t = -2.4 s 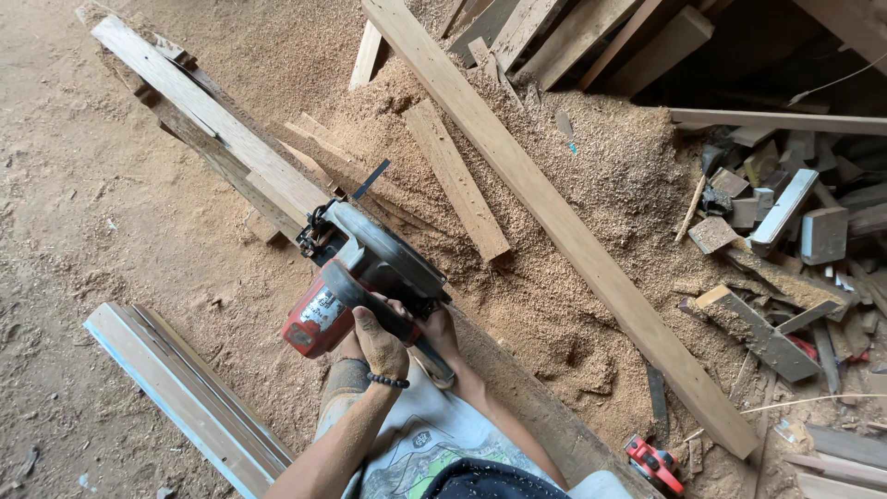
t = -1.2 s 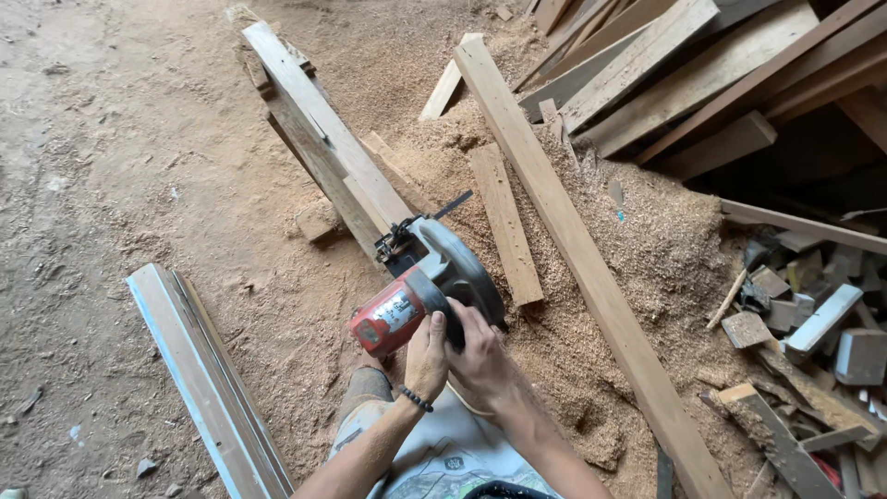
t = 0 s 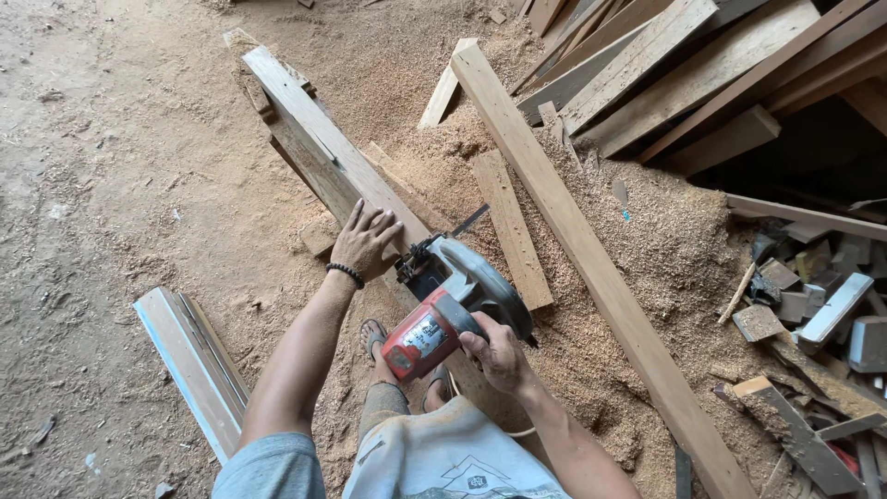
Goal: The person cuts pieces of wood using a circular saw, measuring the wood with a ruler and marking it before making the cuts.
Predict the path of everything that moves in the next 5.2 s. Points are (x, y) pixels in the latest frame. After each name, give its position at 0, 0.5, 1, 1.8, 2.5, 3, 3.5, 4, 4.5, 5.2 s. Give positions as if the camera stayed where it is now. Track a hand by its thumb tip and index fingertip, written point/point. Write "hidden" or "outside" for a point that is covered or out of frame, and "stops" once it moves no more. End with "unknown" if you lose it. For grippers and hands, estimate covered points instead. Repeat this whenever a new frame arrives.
red and grey circular saw: (452, 305) (440, 291) (415, 261) (359, 198) (321, 157) (299, 112) (279, 83) (273, 71) (262, 58) (232, 46)
medium-length pale wooden board: (346, 164) (337, 156) (335, 155) (327, 126) (381, 187) (373, 169) (373, 171) (378, 156) (360, 178) (355, 161)
left hand: (398, 264)/(404, 230) (392, 253)/(398, 229) (369, 229)/(368, 197) (424, 366)/(424, 367) (415, 285)/(388, 266) (396, 175)/(340, 182) (392, 176)/(362, 191) (392, 149)/(363, 167) (392, 174)/(362, 186) (274, 105)/(292, 96)
right hand: (464, 336)/(465, 349) (452, 325)/(454, 339) (417, 282)/(424, 302) (342, 208)/(356, 228) (302, 184)/(306, 182) (262, 138)/(263, 138) (231, 104)/(235, 104) (222, 87)/(225, 88) (211, 74)/(215, 76) (183, 61)/(198, 68)

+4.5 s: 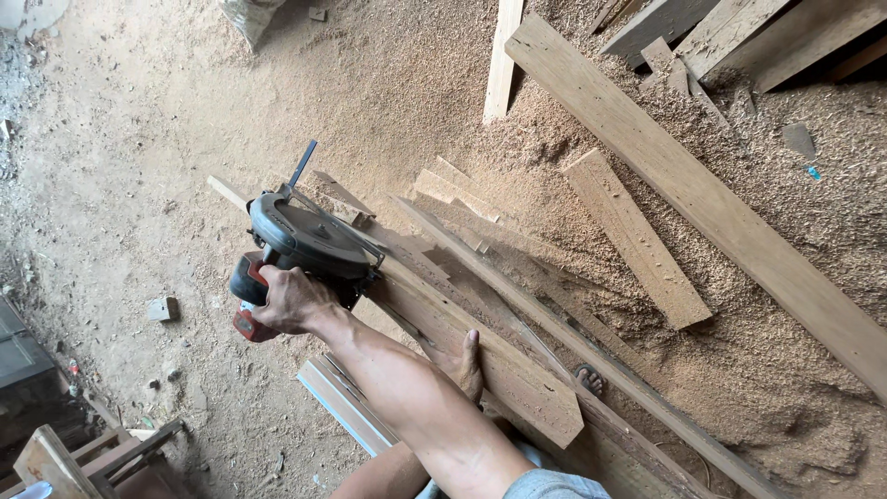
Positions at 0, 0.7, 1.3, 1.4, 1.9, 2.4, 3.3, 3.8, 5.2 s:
red and grey circular saw: (297, 252) (264, 252) (596, 392) (667, 451) outside outside outside outside outside
medium-length pale wooden board: (443, 333) (435, 336) (422, 282) (428, 280) (488, 303) (566, 262) (631, 217) stops
left hand: (479, 323)/(447, 322) (328, 337)/(342, 296) (396, 311)/(415, 269) (410, 311)/(430, 282) (476, 352)/(511, 331) (584, 301)/(607, 284) (667, 405)/(661, 376) outside outside
right hand: (258, 319)/(263, 300) (228, 311)/(245, 294) (564, 467)/(575, 464) outside outside outside outside outside outside

